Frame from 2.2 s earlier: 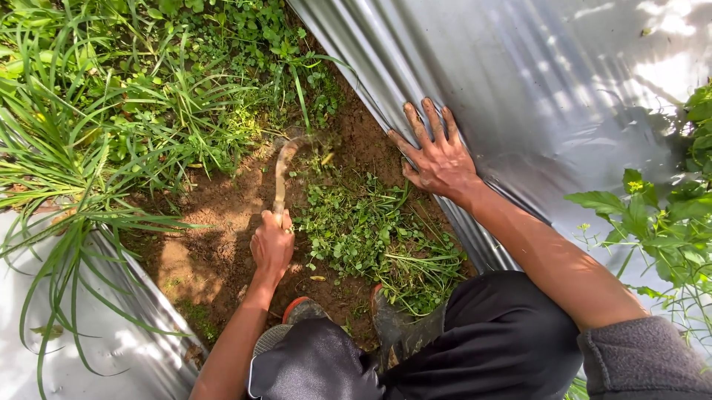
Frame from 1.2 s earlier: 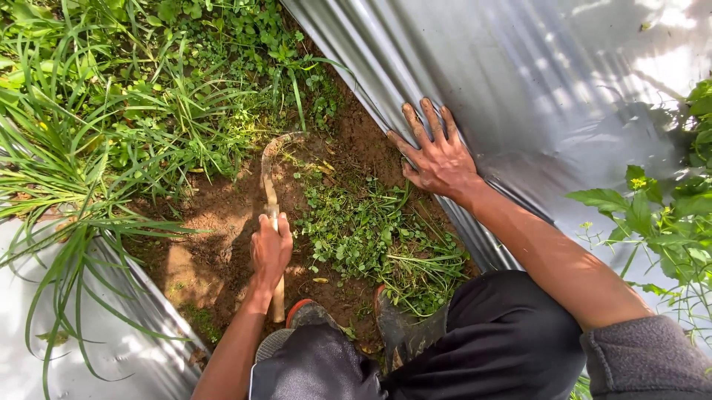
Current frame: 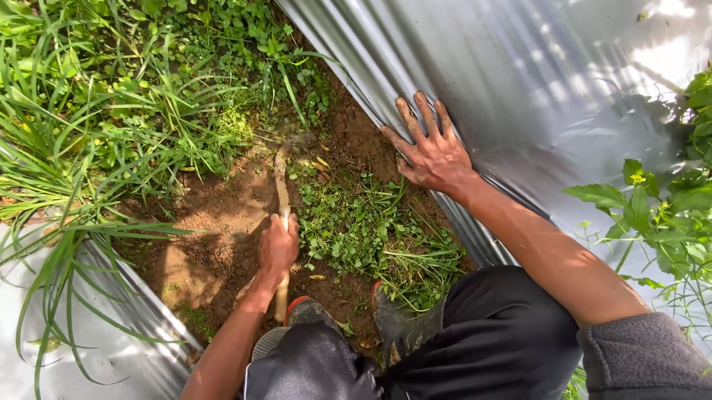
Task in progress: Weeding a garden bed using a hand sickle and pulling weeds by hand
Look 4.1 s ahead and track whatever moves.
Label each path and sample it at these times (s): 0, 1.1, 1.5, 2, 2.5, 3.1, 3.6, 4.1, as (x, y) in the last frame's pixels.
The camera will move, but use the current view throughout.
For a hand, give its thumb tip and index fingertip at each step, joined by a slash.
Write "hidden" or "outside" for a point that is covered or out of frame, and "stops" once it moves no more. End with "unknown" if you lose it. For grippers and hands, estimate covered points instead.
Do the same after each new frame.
hand sickle with wooden handle: (284, 209) (251, 217) (256, 212) (310, 257) (301, 246) (295, 242) (272, 230) (289, 252)
left hand: (286, 216)/(285, 222) (264, 228)/(265, 236) (274, 224)/(272, 230) (306, 270)/(295, 259) (297, 259)/(288, 260) (293, 255)/(289, 261) (286, 242)/(285, 248) (294, 264)/(282, 255)

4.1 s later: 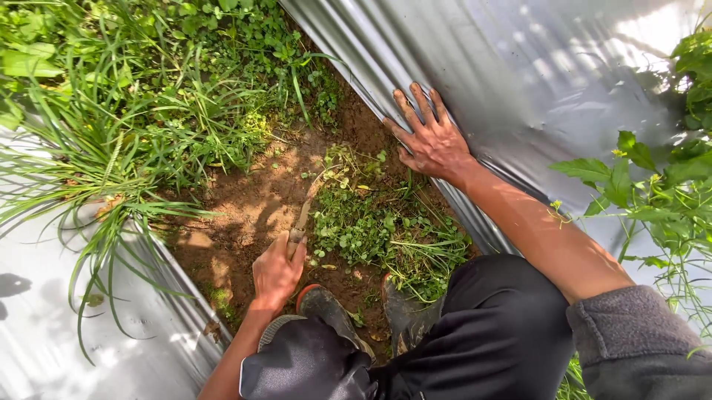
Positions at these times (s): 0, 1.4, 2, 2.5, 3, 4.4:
hand sickle with wooden handle: (297, 232) (258, 238) (250, 257) (280, 220) (279, 209) (240, 279)
clump of long-bladed grass: (109, 180) (109, 180) (109, 180) (109, 180) (109, 180) (78, 132)
pile of small leafy weeds: (363, 224) (363, 224) (366, 224) (393, 226) (388, 210) (315, 214)
left hand: (301, 242)/(291, 235) (279, 246)/(278, 257) (263, 271)/(257, 274) (279, 231)/(281, 231) (279, 216)/(288, 224) (251, 279)/(246, 276)
right hand: (401, 146)/(382, 117) (385, 171)/(384, 169) (337, 248)/(306, 234) (367, 207)/(379, 205) (375, 211)/(386, 206) (97, 232)/(50, 213)

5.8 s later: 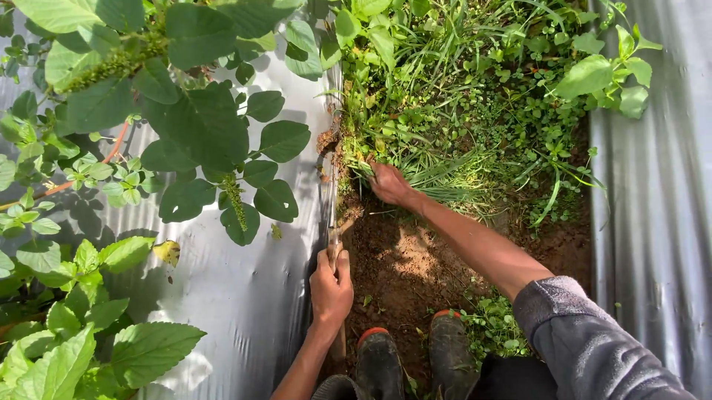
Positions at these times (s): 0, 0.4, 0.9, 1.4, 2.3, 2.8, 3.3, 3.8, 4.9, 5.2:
hand sickle with wooden handle: (334, 239) (339, 235) (338, 238) (338, 235) (353, 231) (357, 236) (374, 217) (370, 213) (381, 217) (387, 212)
clump of long-bladed grass: (409, 176) (410, 182) (403, 199) (403, 208) (468, 234) (475, 231) stops
tuft of short grass and weeds: hidden hidden hidden hidden hidden hidden (470, 144) (473, 147) (476, 159) (476, 158)
left hand: (344, 255)/(341, 259) (348, 249)/(341, 256) (348, 252)/(342, 257) (349, 250)/(343, 259) (361, 247)/(356, 252) (367, 251)/(356, 254) (388, 233)/(376, 245) (380, 233)/(358, 224) (393, 230)/(381, 234) (401, 226)/(390, 231)
right hand: (369, 175)/(368, 171) (366, 183)/(372, 192) (372, 178)/(366, 185) (375, 177)/(370, 180) (441, 234)/(457, 242) (394, 198)/(385, 187) (429, 155)/(425, 143) (428, 157)/(422, 148) (430, 144)/(427, 147) (431, 147)/(427, 150)

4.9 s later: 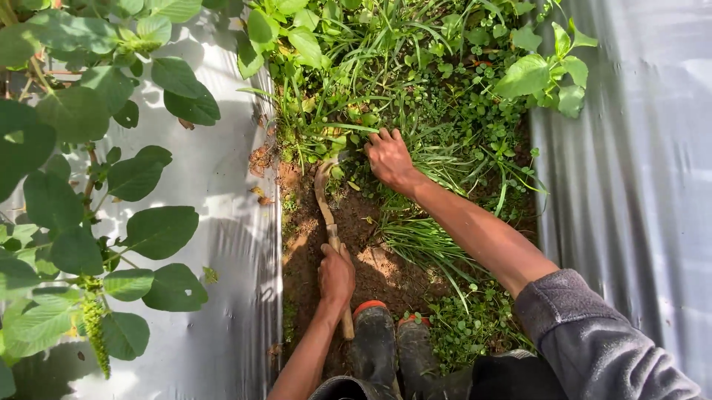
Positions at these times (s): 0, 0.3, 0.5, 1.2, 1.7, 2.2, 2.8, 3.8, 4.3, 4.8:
hand sickle with wooden handle: (333, 231) (338, 225) (340, 216) (347, 214) (346, 218) (336, 216) (320, 233) (344, 231) (344, 227) (337, 231)
tuft of short grass and weeds: (423, 164) (423, 164) (423, 170) (426, 176) (428, 175) (437, 177) (440, 184) (452, 241) (482, 256) hidden
left hand: (346, 245)/(334, 248) (354, 240)/(343, 245) (354, 235)/(346, 240) (359, 230)/(345, 231) (356, 238)/(346, 238) (347, 234)/(340, 237) (337, 249)/(330, 256) (349, 251)/(346, 257) (350, 248)/(340, 249) (349, 251)/(339, 255)
right hand: (375, 152)/(372, 154) (375, 157)/(372, 159) (376, 161)/(373, 162) (383, 168)/(378, 165) (381, 175)/(382, 165) (401, 176)/(394, 175) (405, 184)/(406, 179) (421, 256)/(420, 239) (405, 254)/(415, 250) (407, 196)/(409, 180)

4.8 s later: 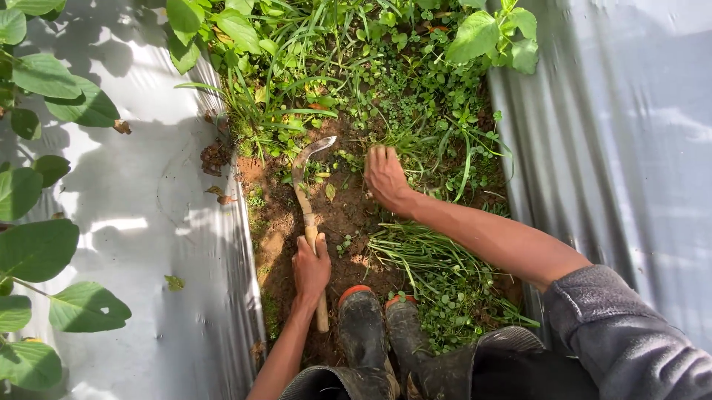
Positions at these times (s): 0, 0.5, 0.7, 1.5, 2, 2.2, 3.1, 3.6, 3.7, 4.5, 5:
hand sickle with wooden handle: (309, 220) (322, 216) (329, 207) (337, 214) (337, 212) (336, 220) (321, 235) (342, 228) (341, 225) (345, 214) (334, 211)
clump of long-bladed grass: (421, 250) (421, 250) (421, 250) (421, 250) (421, 250) (421, 250) (421, 250) (421, 250) (421, 250) (454, 246) (452, 247)
left hand: (324, 239)/(316, 244) (333, 236)/(322, 240) (334, 227)/(322, 227) (345, 237)/(334, 235) (342, 234)/(331, 233) (343, 242)/(333, 243) (330, 255)/(323, 256) (341, 247)/(330, 241) (339, 248)/(328, 243) (341, 236)/(329, 228) (334, 229)/(325, 223)
right hand: (376, 175)/(376, 159) (381, 173)/(388, 172) (379, 174)/(386, 173) (381, 181)/(381, 167) (378, 175)/(386, 177) (379, 175)/(387, 176) (394, 177)/(396, 173) (399, 195)/(405, 194) (400, 202)/(408, 205) (403, 271)/(419, 264) (394, 260)/(394, 239)

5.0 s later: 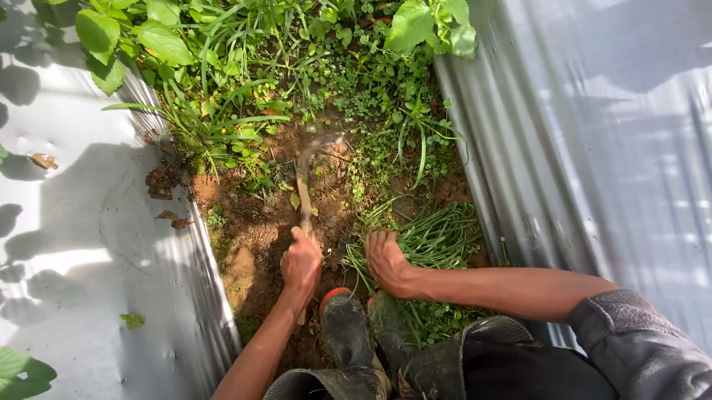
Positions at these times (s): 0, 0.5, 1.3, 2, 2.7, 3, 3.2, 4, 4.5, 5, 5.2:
hand sickle with wooden handle: (306, 217) (297, 214) (326, 226) (334, 211) (321, 211) (338, 223) (303, 187) (307, 195) (340, 219) (341, 226) (351, 237)
left hand: (309, 235)/(299, 231) (312, 238)/(302, 236) (322, 246)/(313, 238) (329, 229)/(320, 227) (319, 230)/(309, 227) (330, 237)/(322, 232) (314, 212)/(306, 210) (315, 216)/(306, 213) (330, 236)/(323, 230) (329, 248)/(323, 240) (334, 252)/(326, 241)
right hand: (371, 259)/(369, 239) (395, 238)/(398, 225) (391, 242)/(398, 239) (397, 249)/(399, 240) (405, 254)/(408, 248) (406, 256)/(409, 250) (405, 253)/(408, 248) (404, 254)/(404, 244) (407, 254)/(406, 245) (407, 255)/(405, 244) (412, 261)/(405, 246)

